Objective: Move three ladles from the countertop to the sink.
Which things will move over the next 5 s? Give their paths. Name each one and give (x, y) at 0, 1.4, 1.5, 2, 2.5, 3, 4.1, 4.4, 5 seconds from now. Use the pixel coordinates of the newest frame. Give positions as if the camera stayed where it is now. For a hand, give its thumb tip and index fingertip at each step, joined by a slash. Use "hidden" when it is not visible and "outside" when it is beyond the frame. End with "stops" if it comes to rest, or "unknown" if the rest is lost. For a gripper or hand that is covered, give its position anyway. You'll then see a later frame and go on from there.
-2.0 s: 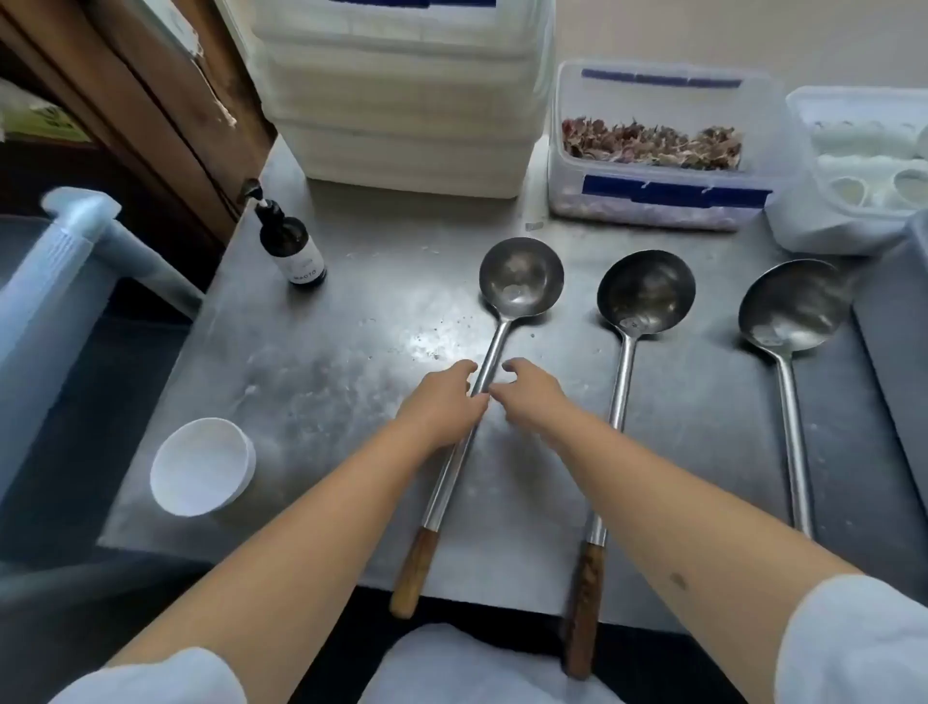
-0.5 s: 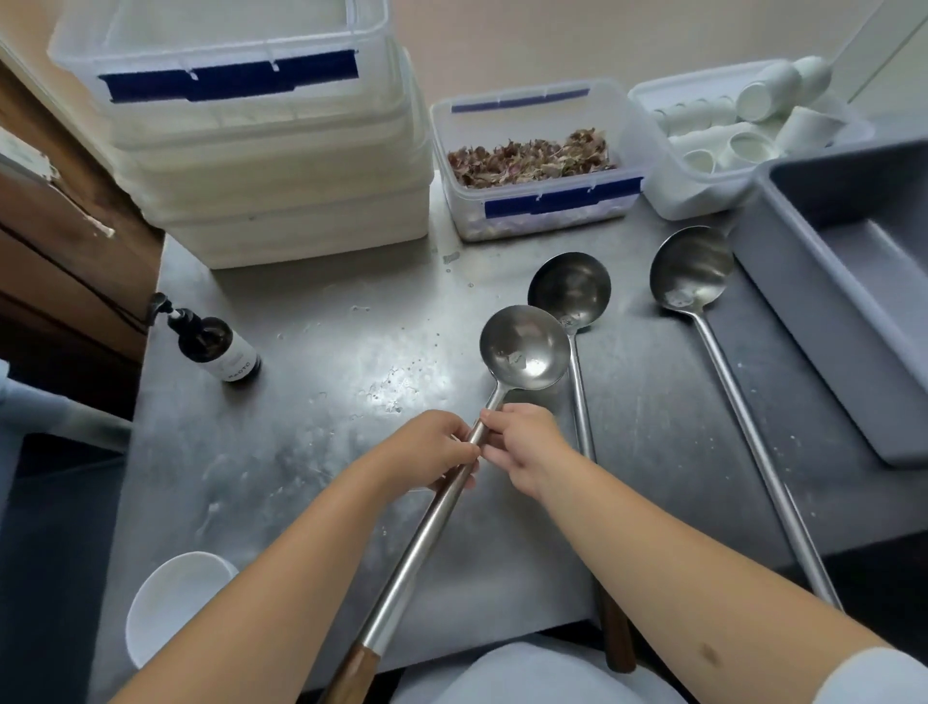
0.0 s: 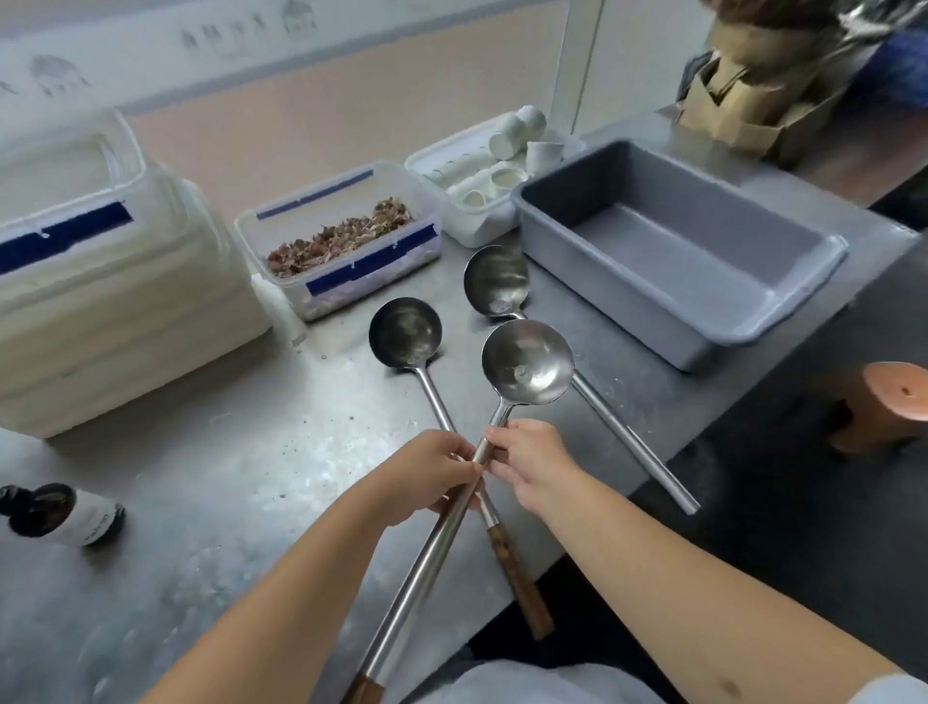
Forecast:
steel ladle with light wooden handle: (464, 494) outside outside hidden hidden hidden hidden hidden hidden
left hand: (475, 470)/(480, 471) outside outside unknown
right hand: (485, 435)/(486, 437) outside outside unknown

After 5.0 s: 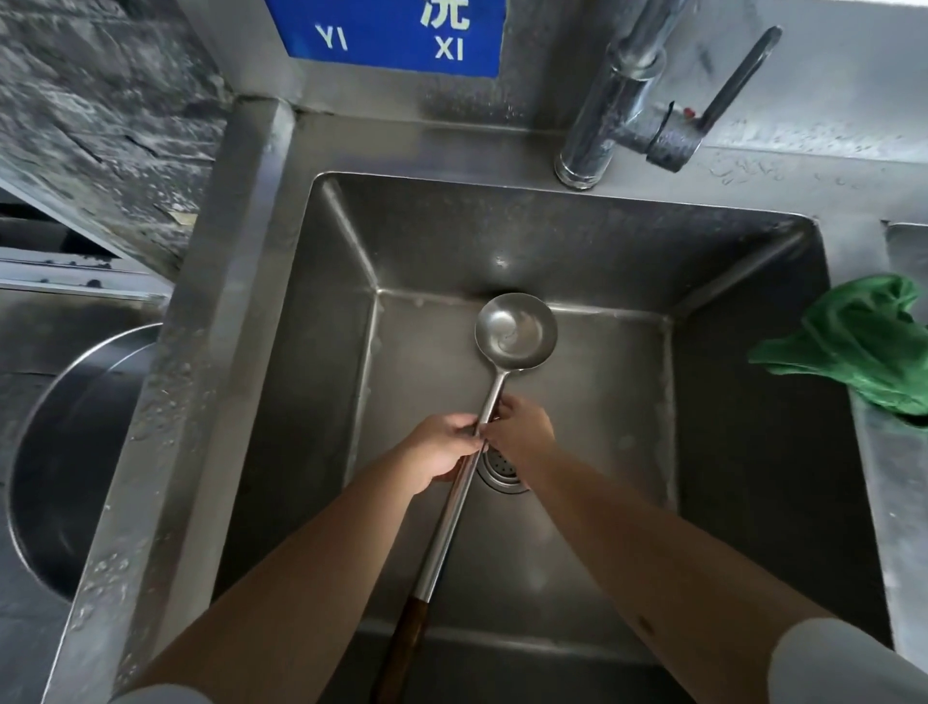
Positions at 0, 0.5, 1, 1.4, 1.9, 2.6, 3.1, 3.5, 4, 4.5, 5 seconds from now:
steel ladle with light wooden handle: (467, 467) (460, 445) (488, 529) (488, 529) (488, 529) (488, 529) hidden hidden hidden hidden hidden
left hand: (476, 448)/(485, 427) (475, 456)/(491, 437) (483, 478)/(456, 414) (537, 619)/(504, 472) outside unknown
right hand: (480, 435)/(478, 409) (469, 442)/(468, 441) (490, 521)/(527, 436) (566, 641)/(601, 498) outside/(647, 702) unknown

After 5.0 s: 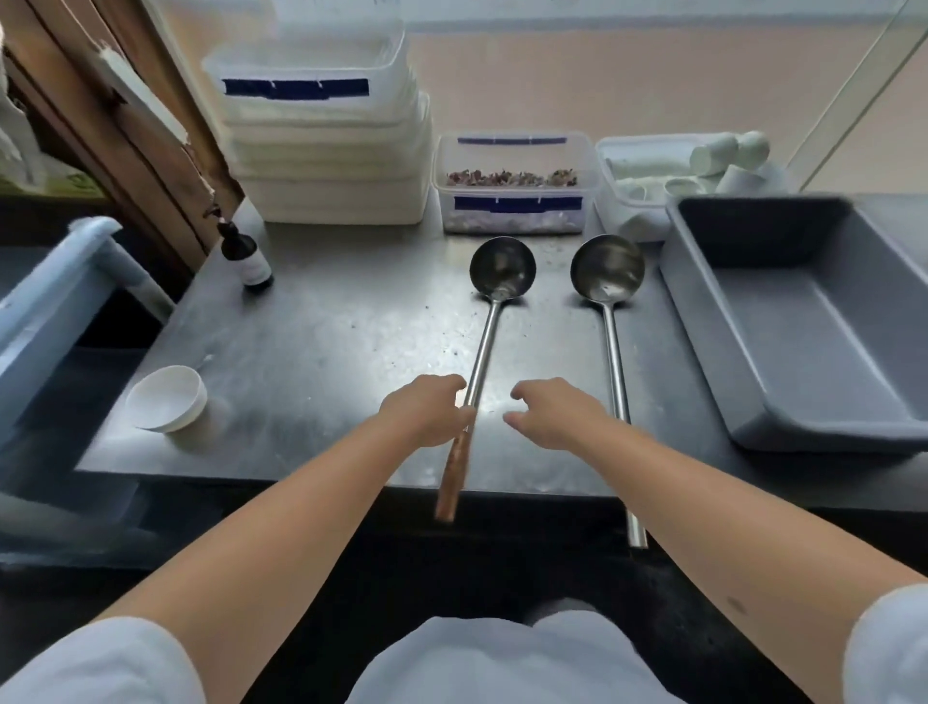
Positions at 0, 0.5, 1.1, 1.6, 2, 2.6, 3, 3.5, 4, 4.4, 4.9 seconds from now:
steel ladle with dark wooden handle: (478, 370) (478, 370) (479, 367) (466, 368) (447, 361) (510, 407) (597, 555) outside hidden hidden hidden
left hand: (472, 404)/(462, 380) (483, 354)/(471, 348) (483, 354)/(482, 355) (478, 338)/(478, 342) (465, 328)/(463, 341) (548, 384)/(536, 397) (667, 561)/(646, 569) outside unknown
right hand: (504, 409)/(512, 391) (489, 341)/(494, 340) (479, 336)/(481, 337) (476, 325)/(475, 328) (470, 317)/(468, 321) (566, 369)/(568, 372) (692, 532)/(691, 531) outside unknown

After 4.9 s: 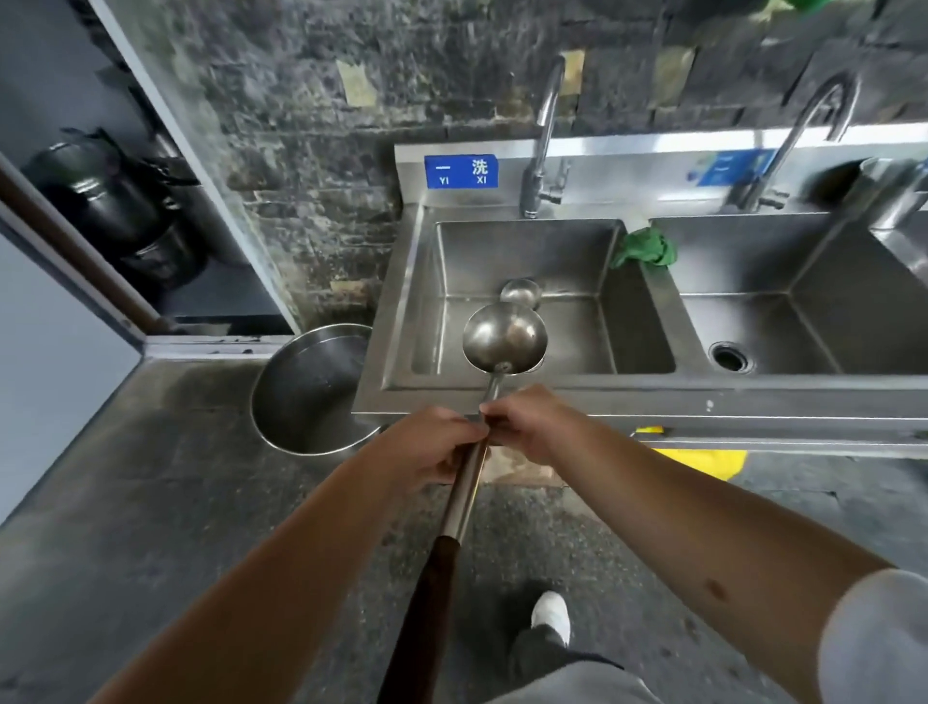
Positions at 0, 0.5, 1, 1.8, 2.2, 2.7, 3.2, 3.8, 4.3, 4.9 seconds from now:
steel ladle with dark wooden handle: (470, 476) (522, 344) (514, 302) (538, 317) (538, 326) (538, 325) (543, 334) (543, 334) (543, 334) hidden
left hand: (488, 431)/(490, 441) (526, 324)/(529, 334) (521, 292)/(524, 300) (537, 317)/(543, 312) (538, 326)/(544, 323) (531, 315)/(536, 316) (522, 282)/(514, 286) (527, 248)/(511, 237) (405, 258)/(386, 268) outside
right hand: (479, 413)/(481, 409) (518, 324)/(523, 317) (517, 295)/(518, 291) (531, 307)/(532, 299) (537, 321)/(532, 319) (524, 311)/(528, 318) (530, 284)/(538, 281) (535, 252)/(542, 241) (425, 273)/(422, 262) outside

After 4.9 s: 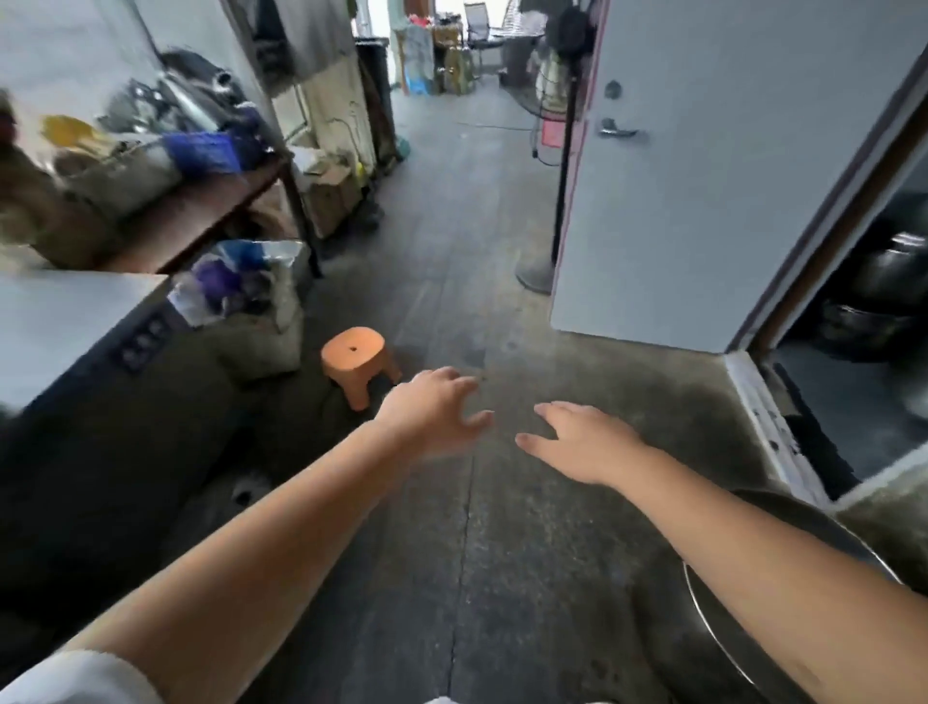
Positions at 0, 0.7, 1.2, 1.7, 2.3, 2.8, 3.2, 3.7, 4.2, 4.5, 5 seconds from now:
left hand: (495, 414)/(480, 389) outside outside outside outside outside outside outside outside outside outside
right hand: (511, 431)/(533, 400) (59, 481)/(78, 456) outside outside outside outside outside outside outside outside outside

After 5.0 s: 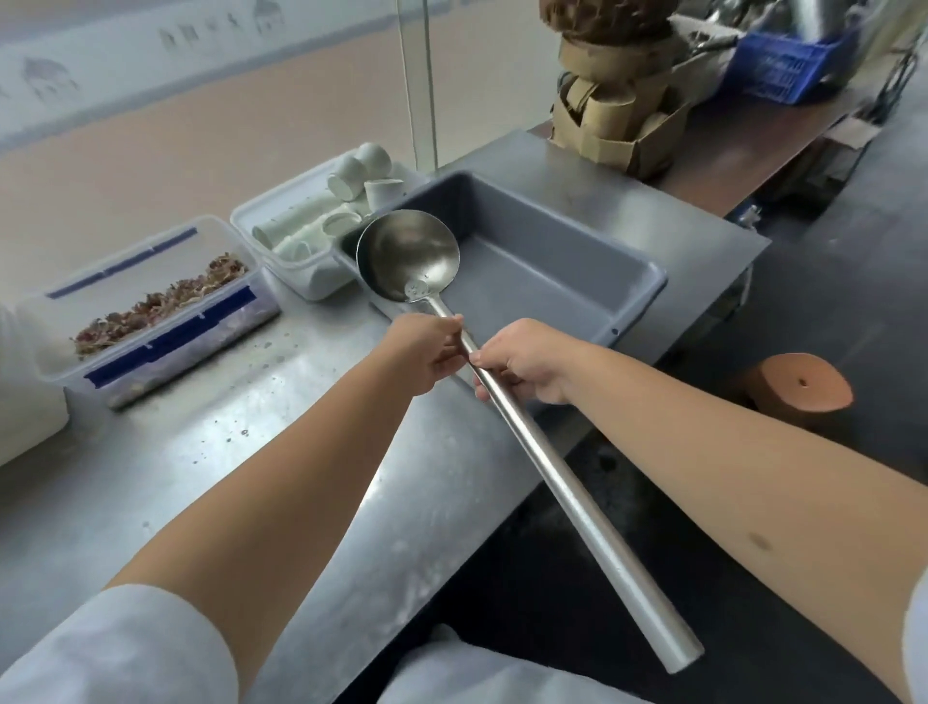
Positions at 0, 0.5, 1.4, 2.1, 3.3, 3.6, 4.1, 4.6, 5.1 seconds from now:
large all-steel ladle: (500, 399) (892, 547) outside hidden hidden hidden hidden hidden hidden
left hand: (464, 323)/(463, 330) (855, 430)/(857, 439) outside unknown
right hand: (474, 361)/(472, 369) (895, 497)/(883, 504) outside unknown

